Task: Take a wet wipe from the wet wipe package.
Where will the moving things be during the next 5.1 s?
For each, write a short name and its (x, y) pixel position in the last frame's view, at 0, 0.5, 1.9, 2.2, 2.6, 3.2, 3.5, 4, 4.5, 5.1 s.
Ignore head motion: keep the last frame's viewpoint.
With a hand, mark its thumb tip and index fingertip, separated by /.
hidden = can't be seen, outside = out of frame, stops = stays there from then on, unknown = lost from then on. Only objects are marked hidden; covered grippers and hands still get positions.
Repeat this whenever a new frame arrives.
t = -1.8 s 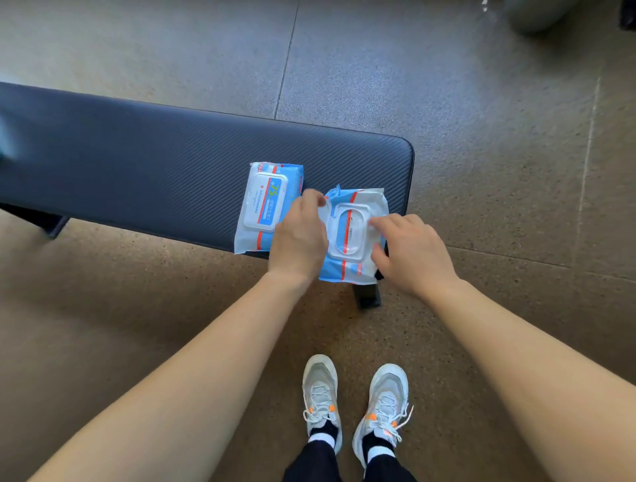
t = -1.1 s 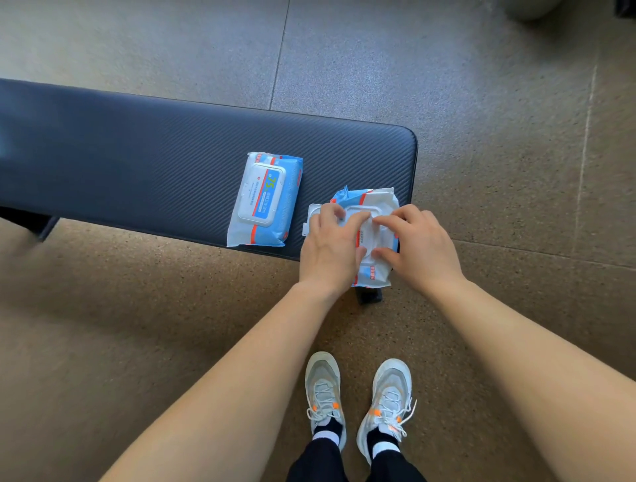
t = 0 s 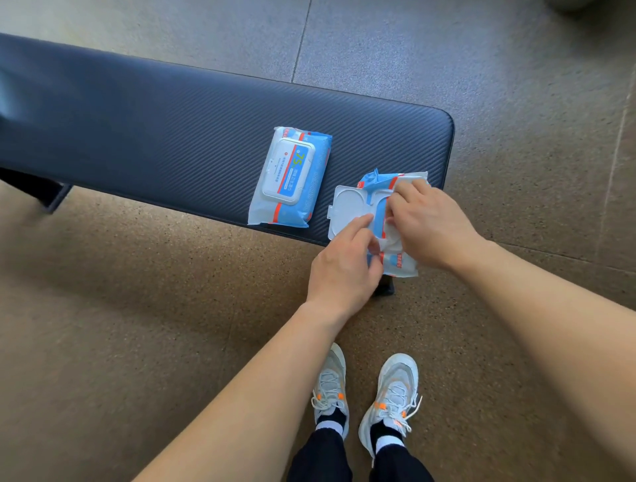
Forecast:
crumpled blue and white wet wipe package: (388, 225) (392, 226) (391, 203) (391, 198) (389, 198) (394, 187) (388, 195) (394, 195) (400, 184) (447, 192)
white wet wipe: hidden hidden (388, 208) (379, 196) (356, 189) (391, 214) (430, 201) (433, 239) (411, 216) (459, 182)
left hand: (379, 256)/(375, 251) (395, 234)/(383, 226) (376, 192)/(376, 198) (353, 166)/(360, 169) (324, 154)/(327, 156) (366, 199)/(372, 196) (372, 223)/(376, 204) (369, 236)/(384, 201) (411, 234)/(405, 204) (414, 165)/(406, 164)
right hand: (397, 224)/(403, 216) (406, 214)/(396, 208) (383, 222)/(393, 195) (382, 219)/(393, 192) (412, 208)/(402, 180) (393, 209)/(389, 201) (440, 193)/(437, 188) (446, 236)/(421, 218) (420, 220)/(410, 177) (514, 166)/(509, 158)

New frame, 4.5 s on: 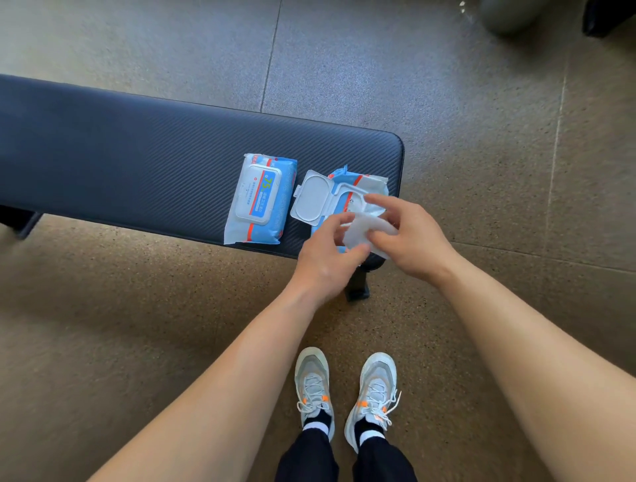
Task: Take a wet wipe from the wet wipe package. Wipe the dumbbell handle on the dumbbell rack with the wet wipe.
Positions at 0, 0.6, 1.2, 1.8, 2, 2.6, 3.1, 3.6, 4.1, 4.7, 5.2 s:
crumpled blue and white wet wipe package: (349, 207) (363, 225) (363, 225) (363, 225) (363, 225) (353, 209) (361, 215) (361, 215) hidden hidden hidden
white wet wipe: (366, 231) (393, 206) (383, 227) (383, 199) (382, 224) (370, 225) (456, 266) hidden hidden hidden hidden
left hand: (366, 247)/(360, 221) (356, 193)/(349, 193) (359, 197)/(360, 199) (349, 198)/(349, 199) (345, 218)/(352, 216) (345, 235)/(348, 211) (360, 252)/(357, 231) unknown
right hand: (373, 234)/(363, 197) (435, 190)/(428, 186) (380, 217)/(383, 220) (393, 188)/(394, 190) (374, 215)/(375, 210) (386, 230)/(377, 209) (469, 266)/(454, 259) unknown

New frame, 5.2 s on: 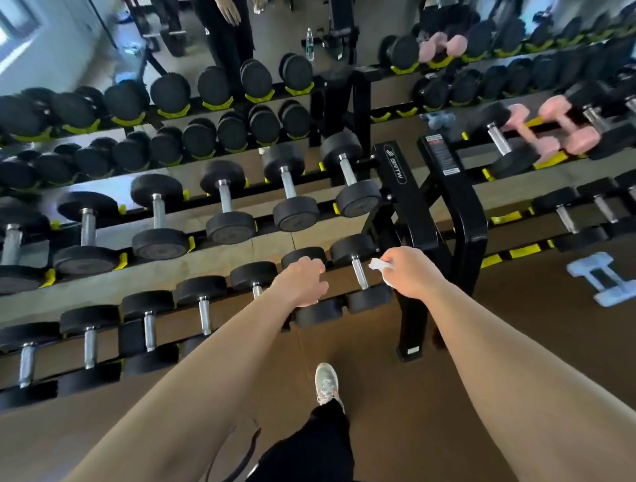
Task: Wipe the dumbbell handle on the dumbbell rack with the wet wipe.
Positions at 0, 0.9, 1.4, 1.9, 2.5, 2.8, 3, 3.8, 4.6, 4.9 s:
white wet wipe: (380, 265) (368, 159) (349, 163) (344, 162) (349, 175) (347, 169) (351, 179) (347, 160) (348, 163) (355, 182)
left hand: (325, 281)/(321, 268) (348, 179)/(344, 179) (340, 175)/(339, 173) stops
right hand: (389, 266)/(381, 267) (370, 159)/(367, 157) (354, 163)/(351, 164) (348, 167)/(348, 163) (352, 180)/(352, 177) (350, 171)/(350, 169) (352, 181)/(353, 180) (352, 162)/(349, 160) (350, 162)/(350, 160) (357, 185)/(356, 183)

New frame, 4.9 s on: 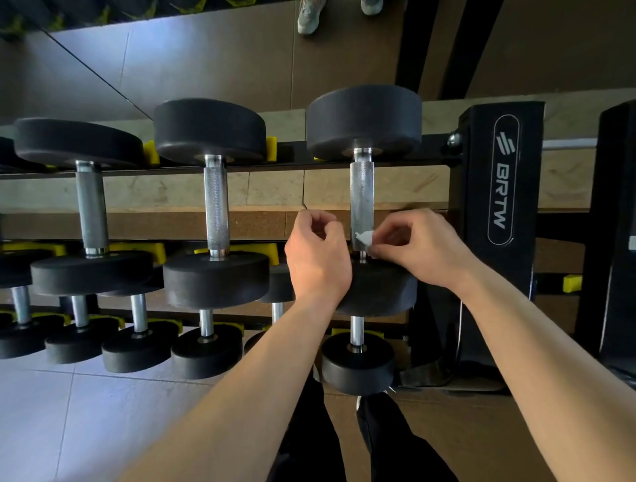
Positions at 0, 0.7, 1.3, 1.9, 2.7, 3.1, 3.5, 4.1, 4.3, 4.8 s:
white wet wipe: (365, 238) (355, 188) (347, 221) (354, 172) (357, 217) (360, 231) (357, 247) (352, 209) (350, 180) (350, 217)
left hand: (330, 222)/(336, 215) (331, 219)/(335, 217) (349, 218)/(342, 205) (352, 176)/(349, 163) (359, 219)/(354, 213) (365, 233)/(354, 229) (361, 251)/(351, 245) (352, 211)/(346, 204) (352, 181)/(349, 172) (348, 210)/(346, 203)
right hand: (367, 248)/(368, 242) (364, 181)/(365, 173) (374, 230)/(361, 215) (397, 228)/(382, 224) stops

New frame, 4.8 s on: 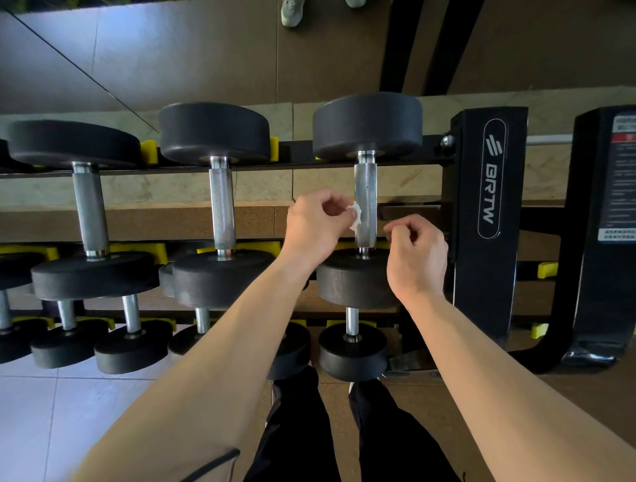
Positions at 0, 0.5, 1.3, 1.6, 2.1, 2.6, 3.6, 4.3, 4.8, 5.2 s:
white wet wipe: (355, 216) (366, 172) (349, 180) (353, 229) (355, 229) (380, 169) (380, 223) (184, 248) (203, 182) (211, 191)
left hand: (353, 209)/(351, 203) (367, 172)/(366, 165) (349, 176)/(345, 168) (352, 227)/(350, 218) (351, 228)/(350, 216) (343, 199)/(349, 194) (342, 221)/(345, 222) (183, 254)/(183, 241) (200, 185)/(202, 175) (208, 183)/(206, 174)
right hand: (403, 226)/(385, 226) (403, 225)/(387, 228) (404, 224)/(387, 230) (402, 225)/(386, 230) (396, 224)/(384, 222) (386, 167)/(388, 161) (386, 226)/(384, 217) (225, 252)/(217, 243) (247, 226)/(241, 225) (246, 228)/(237, 227)

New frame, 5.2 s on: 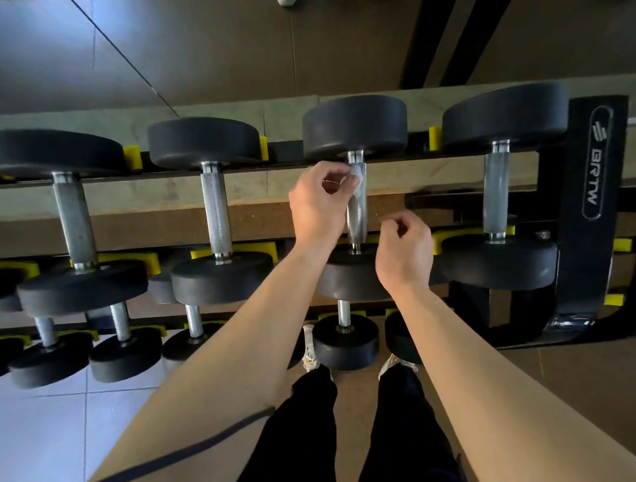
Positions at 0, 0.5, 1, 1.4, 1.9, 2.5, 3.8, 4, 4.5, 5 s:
white wet wipe: (355, 186) (352, 171) (354, 184) (356, 204) (349, 169) (367, 182) (369, 227) (381, 220) (362, 179) (363, 197)
left hand: (352, 178)/(350, 169) (350, 171)/(349, 163) (355, 182)/(353, 180) (353, 206)/(349, 200) (344, 171)/(343, 166) (362, 187)/(361, 180) (366, 229)/(369, 222) (353, 215)/(357, 208) (324, 212)/(330, 206) (324, 210)/(334, 211)
right hand: (391, 221)/(379, 221) (391, 222)/(379, 223) (390, 222)/(378, 223) (392, 220)/(378, 222) (392, 220)/(379, 223) (391, 221)/(379, 225) (377, 223)/(369, 216) (385, 218)/(384, 202) (367, 180)/(364, 170) (365, 183)/(366, 180)

